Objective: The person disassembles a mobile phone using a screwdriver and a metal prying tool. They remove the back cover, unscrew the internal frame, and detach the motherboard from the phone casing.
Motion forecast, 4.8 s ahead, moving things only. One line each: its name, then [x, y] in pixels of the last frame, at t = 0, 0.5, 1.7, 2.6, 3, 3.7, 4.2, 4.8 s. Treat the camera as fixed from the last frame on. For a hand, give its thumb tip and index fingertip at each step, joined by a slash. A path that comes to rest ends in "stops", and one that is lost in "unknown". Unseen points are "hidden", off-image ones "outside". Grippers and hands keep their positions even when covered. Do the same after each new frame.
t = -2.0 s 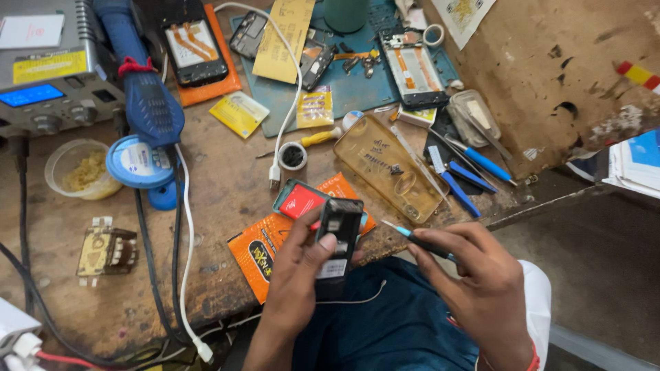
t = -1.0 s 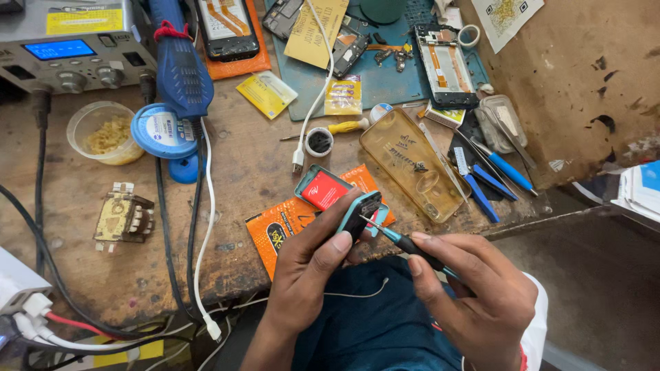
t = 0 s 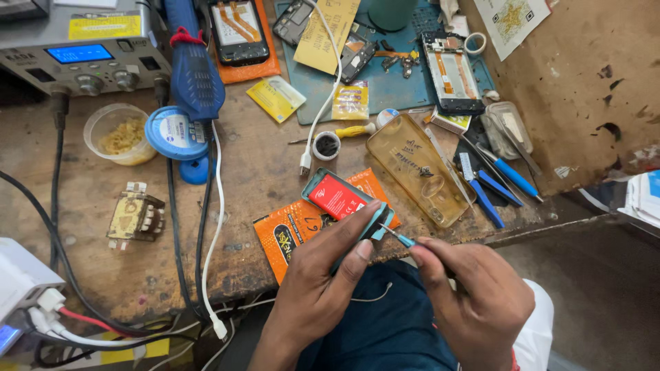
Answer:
black and teal screwdriver: [421, 250] [421, 252] [410, 246] [412, 248] [408, 249] [407, 243] [406, 242] [404, 249]
black phone frame: [363, 233] [357, 231] [358, 224] [354, 229] [352, 231] [348, 224] [348, 222] [345, 227]
teal phone front cover with keypad: [371, 225] [359, 223] hidden [354, 218] [352, 219] [347, 217] [347, 217] [343, 223]
left hand: [366, 248]/[371, 207] [362, 248]/[364, 205] [361, 244]/[361, 200] [357, 240]/[353, 199] [354, 242]/[350, 201] [349, 238]/[344, 196] stops
right hand: [413, 250]/[427, 238] [404, 255]/[428, 238] [400, 247]/[413, 234] [388, 251]/[412, 233] [387, 246]/[410, 234] [380, 250]/[408, 224] [385, 245]/[410, 221] [383, 240]/[406, 232]

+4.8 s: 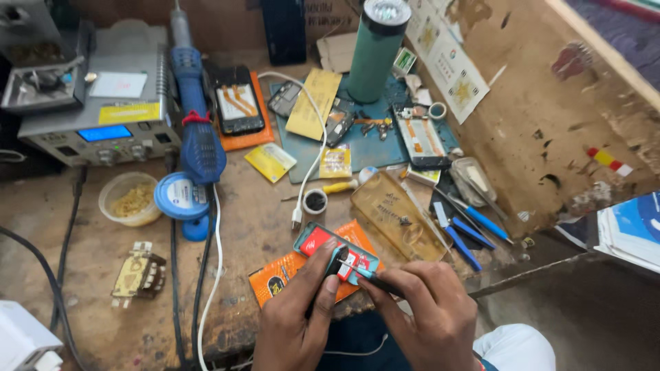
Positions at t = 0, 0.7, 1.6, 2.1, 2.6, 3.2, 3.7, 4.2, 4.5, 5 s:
black and teal screwdriver: [384, 284] [386, 281] [395, 279] [424, 270] [455, 197] [452, 211] stops
black phone frame: [332, 268] [328, 266] [322, 268] [326, 264] [318, 287] [311, 280] [298, 277] [292, 278] [301, 280] [339, 297]
teal phone front cover with keypad: [330, 264] [324, 262] [329, 261] [334, 261] [302, 262] [290, 257] [272, 253] [265, 255] [277, 254] [335, 299]
left hand: [333, 278]/[328, 240] [329, 278]/[323, 240] [343, 280]/[338, 244] [347, 274]/[335, 236] [304, 276]/[304, 231] [301, 276]/[292, 230] [285, 268]/[274, 226] [279, 273]/[268, 230] [293, 272]/[277, 232] [355, 304]/[317, 259]
right hand: [366, 278]/[385, 269] [363, 281]/[387, 266] [384, 284]/[392, 265] [412, 271]/[419, 255] [463, 207]/[465, 189] [424, 230]/[433, 204] [406, 222]/[409, 180] [418, 202]/[435, 157] [448, 186]/[466, 149] [355, 328]/[355, 299]

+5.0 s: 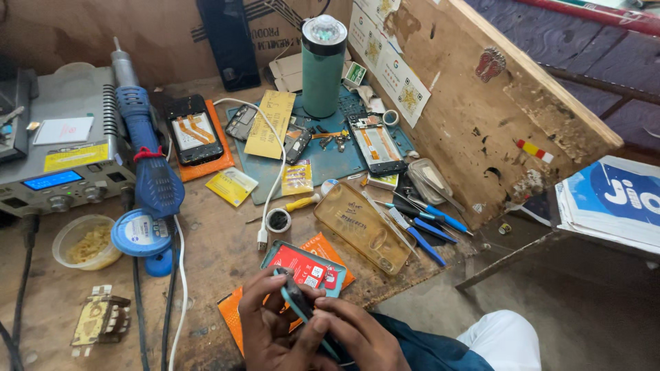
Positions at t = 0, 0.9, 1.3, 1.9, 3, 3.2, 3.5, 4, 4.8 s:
black phone frame: [307, 314] [347, 353] [345, 352] [356, 360] [393, 336] [387, 337] [370, 313] [369, 310] [349, 340]
teal phone front cover with keypad: [303, 317] [351, 350] [349, 349] [359, 360] [400, 341] [393, 341] [377, 313] [375, 309] [358, 342]
left hand: [323, 319]/[281, 279] [311, 330]/[324, 298] [312, 333]/[323, 307] [331, 358]/[344, 316] [348, 343]/[382, 314] [359, 351]/[388, 308] [356, 345]/[371, 290] [356, 351]/[366, 291] [346, 350]/[337, 280]
right hand: [327, 344]/[323, 315] [373, 337]/[337, 320] [371, 339]/[339, 322] [381, 314]/[370, 321] [397, 279]/[402, 283] [390, 272]/[395, 271] [372, 347]/[386, 246] outside/[397, 249] [363, 358]/[370, 300]

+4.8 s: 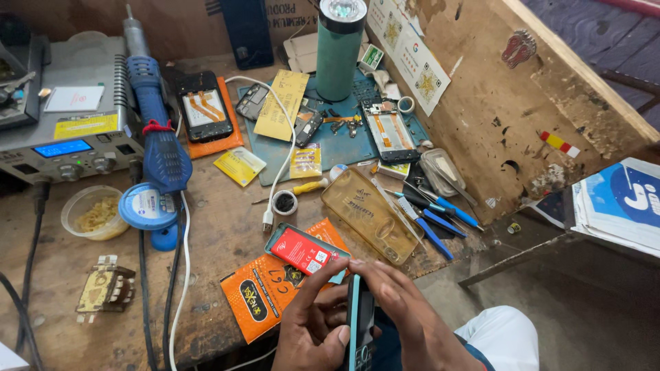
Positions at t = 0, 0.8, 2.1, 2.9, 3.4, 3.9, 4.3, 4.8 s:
black phone frame: [352, 322] [379, 338] [328, 321] [330, 297] [330, 302] [340, 316] [341, 321] [334, 320]
teal phone front cover with keypad: [360, 325] [388, 334] [333, 315] [337, 294] [339, 297] [348, 309] [353, 314] [353, 312]
left hand: [347, 331]/[341, 261] [376, 368]/[384, 354] [287, 303]/[292, 275] [343, 326]/[307, 257] [354, 334]/[310, 262] [334, 326]/[303, 276] [333, 335]/[308, 291] [339, 327]/[312, 285]
right hand: [365, 340]/[378, 283] [413, 351]/[365, 268] [338, 341]/[332, 280] [355, 324]/[347, 267] [358, 327]/[351, 267] [346, 339]/[348, 274] [351, 342]/[354, 278] [351, 342]/[350, 281]

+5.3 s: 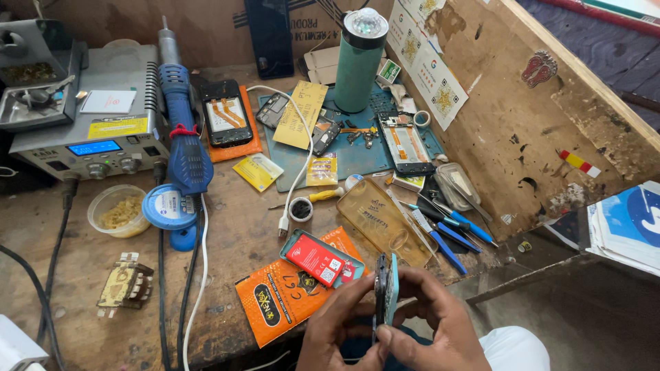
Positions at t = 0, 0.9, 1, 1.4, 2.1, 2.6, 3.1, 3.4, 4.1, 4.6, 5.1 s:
black phone frame: [379, 299] [388, 316] [388, 316] [383, 313] [383, 310] [384, 309] [363, 293] [324, 288] [324, 290] [296, 291] [319, 301]
teal phone front cover with keypad: [393, 297] [399, 318] [397, 318] [394, 315] [397, 314] [395, 314] [378, 314] [389, 314] [448, 204] [447, 215] [447, 215]
phone motherboard with screen: hidden hidden hidden hidden hidden hidden hidden [326, 286] [325, 288] [298, 288] [320, 299]
thin metal prying tool: [410, 222] [410, 222] [410, 222] [410, 222] [410, 222] [410, 222] [410, 222] [410, 222] [410, 222] [410, 222] [424, 228]
left hand: [386, 343]/[372, 276] [390, 347]/[380, 278] [389, 347]/[380, 279] [390, 347]/[380, 273] [386, 347]/[375, 272] [393, 356]/[376, 266] [348, 317]/[353, 265] [296, 294]/[330, 264] [289, 287]/[321, 265] [263, 293]/[296, 256] [299, 286]/[315, 271]
right hand: [388, 335]/[387, 273] [392, 334]/[387, 281] [389, 334]/[385, 282] [388, 338]/[385, 285] [391, 337]/[390, 279] [389, 329]/[392, 269] [375, 320]/[385, 261] [395, 315]/[422, 259] [442, 215]/[472, 216] [460, 238]/[474, 235] [434, 252]/[441, 247]

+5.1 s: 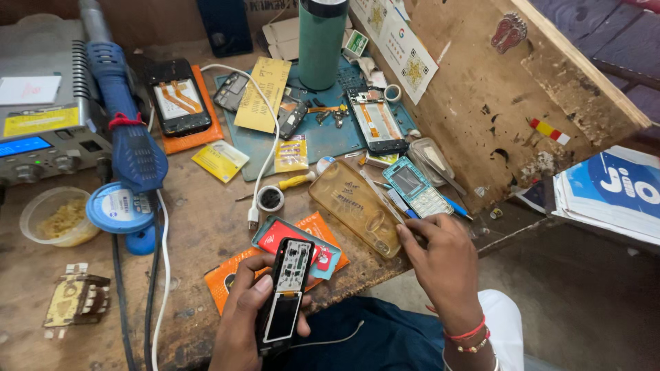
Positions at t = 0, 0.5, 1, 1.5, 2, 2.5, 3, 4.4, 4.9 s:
black phone frame: [287, 293] [300, 306] [313, 309] [323, 312] [317, 306] [304, 297] [315, 306] [300, 290] [286, 294]
phone motherboard with screen: [288, 291] [300, 305] [313, 309] [323, 313] [316, 308] [304, 297] [316, 308] [306, 305] [316, 301]
thin metal prying tool: [389, 206] [452, 229] [419, 272] [412, 235] [437, 233] [484, 264] [381, 264] [397, 273] [383, 257]
left hand: [263, 281]/[281, 261] [266, 286]/[298, 249] [278, 287]/[311, 275] [296, 294]/[324, 288] [282, 284]/[318, 280] [266, 281]/[306, 268] [290, 289]/[308, 277] [274, 280]/[309, 260] [256, 272]/[292, 271]
right hand: [401, 229]/[408, 223] [400, 244]/[410, 227] [354, 276]/[361, 258] [370, 265]/[373, 248] [387, 256]/[399, 234] [468, 272]/[430, 265] [341, 298]/[375, 289] [330, 313]/[366, 305] [330, 305]/[367, 293]

